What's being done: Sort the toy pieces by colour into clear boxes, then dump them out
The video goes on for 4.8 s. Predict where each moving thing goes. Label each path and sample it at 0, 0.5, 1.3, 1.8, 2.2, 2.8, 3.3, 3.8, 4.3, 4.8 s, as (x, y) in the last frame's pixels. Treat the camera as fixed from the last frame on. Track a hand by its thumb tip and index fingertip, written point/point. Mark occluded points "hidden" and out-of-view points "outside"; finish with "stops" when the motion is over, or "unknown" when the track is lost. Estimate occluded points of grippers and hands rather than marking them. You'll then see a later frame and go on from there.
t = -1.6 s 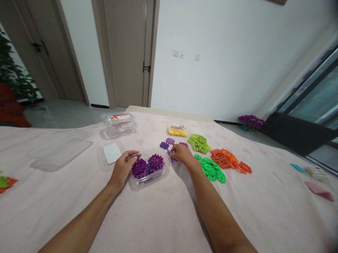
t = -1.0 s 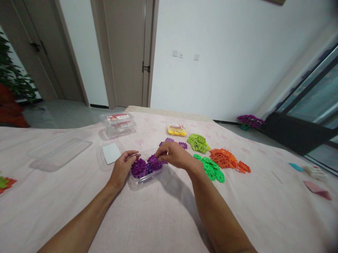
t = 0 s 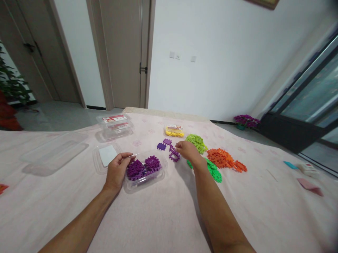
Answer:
purple toy piece: (175, 157) (173, 157) (152, 161) hidden hidden hidden hidden hidden hidden hidden
purple square lattice piece: (180, 146) (180, 146) (180, 146) (180, 146) (178, 147) (177, 148) (154, 150) (136, 169) stops
right hand: (177, 149)/(176, 151) (175, 159)/(177, 152) (160, 153)/(158, 151) (163, 148)/(160, 146) (175, 149)/(176, 147) (176, 149)/(179, 145) (156, 148)/(154, 145) (142, 168)/(136, 165) (161, 146)/(157, 145) (170, 148)/(171, 151)

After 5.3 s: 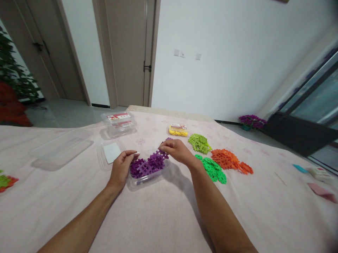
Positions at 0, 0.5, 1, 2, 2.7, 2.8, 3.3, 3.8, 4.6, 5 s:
purple triangular piece: (163, 153) (155, 163) (155, 164) (157, 162) hidden hidden hidden hidden hidden hidden
dark violet gear piece: (164, 145) (164, 145) (164, 145) (164, 145) (164, 145) (164, 145) (164, 146) (169, 141) (157, 154) (157, 157)
right hand: (161, 148)/(160, 153) (158, 164)/(154, 166) (159, 166)/(156, 169) (160, 162)/(157, 165) (158, 162)/(156, 165) (165, 147)/(162, 149) (163, 150)/(163, 144) (174, 140)/(171, 138) (160, 154)/(156, 146) (158, 155)/(156, 151)

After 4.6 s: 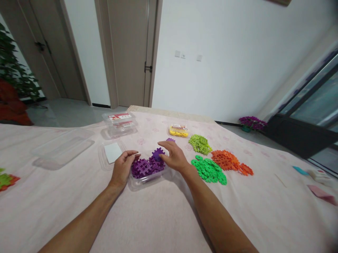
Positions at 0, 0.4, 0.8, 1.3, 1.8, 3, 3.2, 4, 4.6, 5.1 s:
clear lid with label: (112, 153) (112, 153) (112, 153) (112, 153) (112, 153) (109, 150) (104, 153) (102, 146) (139, 156) (148, 159)
light purple gear piece: (171, 141) (171, 141) (171, 141) (167, 141) (153, 149) (142, 161) (142, 161) (142, 161) hidden hidden
left hand: (136, 154)/(136, 153) (136, 154)/(136, 153) (136, 155)/(136, 153) (135, 154)/(136, 153) (134, 152)/(137, 152) (120, 163)/(121, 161) (119, 164)/(121, 165) (108, 158)/(115, 152) (123, 162)/(119, 156) (133, 165)/(126, 157)
right hand: (161, 154)/(157, 146) (159, 155)/(156, 151) (171, 144)/(167, 141) (168, 145)/(169, 142) (154, 155)/(153, 145) (175, 148)/(168, 151) (176, 148)/(169, 151) (180, 148)/(173, 152) (178, 146)/(169, 142) (164, 156)/(162, 147)

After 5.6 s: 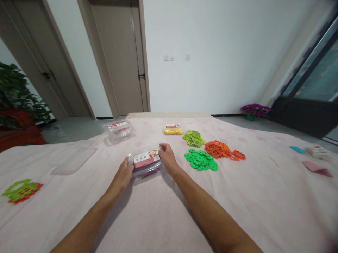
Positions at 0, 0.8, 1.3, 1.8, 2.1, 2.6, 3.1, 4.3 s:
clear plastic box for purple pieces: (147, 167) (147, 167) (147, 168) (146, 162) (143, 156) (149, 141) (150, 137) (146, 138)
clear lid with label: (146, 158) (147, 159) (146, 159) (144, 153) (142, 149) (149, 134) (149, 131) (146, 132)
right hand: (159, 153)/(160, 145) (158, 151)/(159, 156) (158, 150)/(159, 156) (160, 144)/(158, 149) (154, 147)/(153, 149) (154, 136)/(153, 139) (155, 143)/(157, 139) (145, 141)/(143, 130)

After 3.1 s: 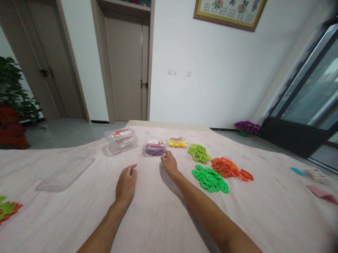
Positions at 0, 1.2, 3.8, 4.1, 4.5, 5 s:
clear plastic box for purple pieces: (155, 150) (150, 150) (155, 166) (156, 166) (155, 165) (154, 155)
clear lid with label: (156, 143) (151, 143) (157, 158) (157, 158) (157, 158) (155, 148)
left hand: (135, 171)/(136, 165) (136, 174)/(140, 169) (148, 153)/(144, 153) (148, 151)/(145, 154) (147, 150)/(144, 154) (147, 154)/(145, 152)
right hand: (161, 157)/(163, 152) (149, 153)/(147, 141) (170, 154)/(171, 161) (170, 156)/(171, 159) (170, 154)/(170, 159) (166, 157)/(168, 151)

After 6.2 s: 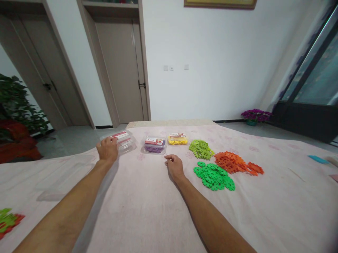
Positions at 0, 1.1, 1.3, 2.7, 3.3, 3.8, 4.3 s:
empty clear plastic box: (123, 143) (141, 179) (142, 179) (154, 199) (157, 192) (155, 185) (160, 179)
clear lid with label: (120, 136) (140, 168) (140, 168) (122, 170) stops
left hand: (119, 144)/(119, 139) (135, 176)/(135, 170) (137, 177)/(136, 168) (115, 174)/(111, 169) (142, 188)/(144, 183) (138, 171)/(137, 165) (157, 194)/(149, 166)
right hand: (169, 162)/(165, 158) (150, 175)/(144, 174) (150, 172)/(146, 171) (172, 172)/(168, 161) (188, 163)/(192, 153) (187, 172)/(192, 162) (190, 170)/(196, 163)

